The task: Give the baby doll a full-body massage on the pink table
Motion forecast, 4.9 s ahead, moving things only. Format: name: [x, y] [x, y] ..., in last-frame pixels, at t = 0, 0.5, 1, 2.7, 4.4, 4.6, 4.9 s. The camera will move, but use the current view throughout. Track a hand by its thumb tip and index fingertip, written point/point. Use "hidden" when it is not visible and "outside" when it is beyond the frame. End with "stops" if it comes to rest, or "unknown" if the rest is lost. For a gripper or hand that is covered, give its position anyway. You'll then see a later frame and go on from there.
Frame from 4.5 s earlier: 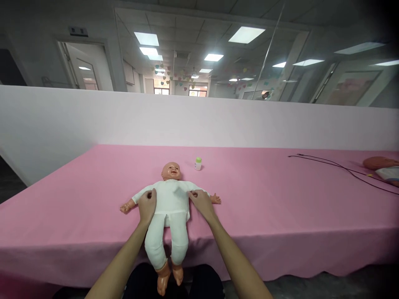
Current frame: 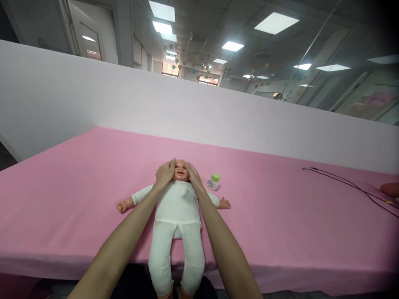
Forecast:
left hand: [174, 160]/[176, 166] [179, 164]/[177, 165] [177, 163]/[177, 168] outside outside [156, 250]/[165, 236] [169, 166]/[168, 163]

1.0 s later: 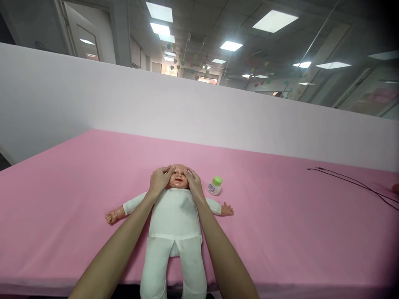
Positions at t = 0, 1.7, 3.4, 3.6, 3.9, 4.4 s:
baby doll in white outfit: [176, 223] [167, 222] [167, 222] [167, 222] [174, 219] [173, 222]

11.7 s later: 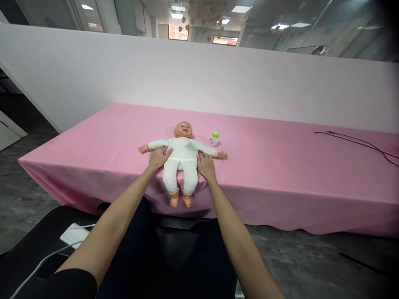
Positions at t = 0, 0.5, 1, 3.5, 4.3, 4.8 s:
left hand: [171, 149]/[171, 151] [170, 148]/[170, 152] [147, 163]/[152, 166] [180, 141]/[182, 140] [156, 135]/[153, 138] [177, 147]/[178, 145]
right hand: [198, 156]/[197, 157] [198, 156]/[196, 156] [201, 154]/[199, 156] [196, 146]/[196, 142] [218, 143]/[218, 150] [192, 151]/[189, 149]

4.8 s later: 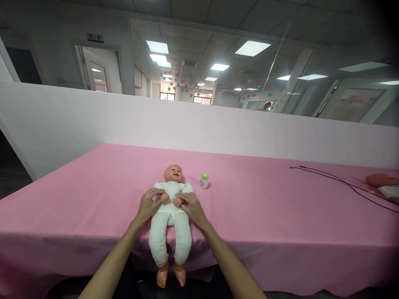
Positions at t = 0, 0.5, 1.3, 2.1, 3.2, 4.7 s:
left hand: [165, 196]/[166, 192] [140, 181]/[138, 184] [141, 182]/[137, 185] [145, 184]/[141, 187] [156, 189]/[155, 187] [170, 180]/[168, 174]
right hand: [181, 199]/[178, 198] [208, 185]/[207, 192] [204, 185]/[205, 194] [204, 186]/[205, 192] [195, 189]/[195, 188] [192, 199]/[186, 187]

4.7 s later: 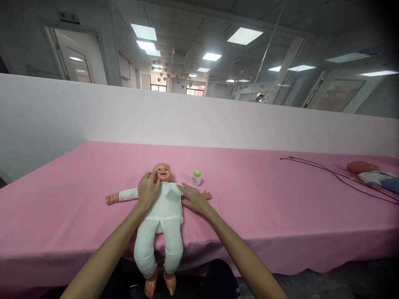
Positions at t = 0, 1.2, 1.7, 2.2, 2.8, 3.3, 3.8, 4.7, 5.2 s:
baby doll in white outfit: [163, 208] [164, 201] stops
left hand: [158, 179]/[157, 172] [185, 164]/[194, 170] unknown
right hand: [183, 198]/[177, 186] [196, 175]/[194, 169] [163, 184]/[169, 167] [156, 192]/[164, 173] [183, 193]/[186, 186] [174, 190]/[177, 183] [193, 177]/[198, 176] unknown

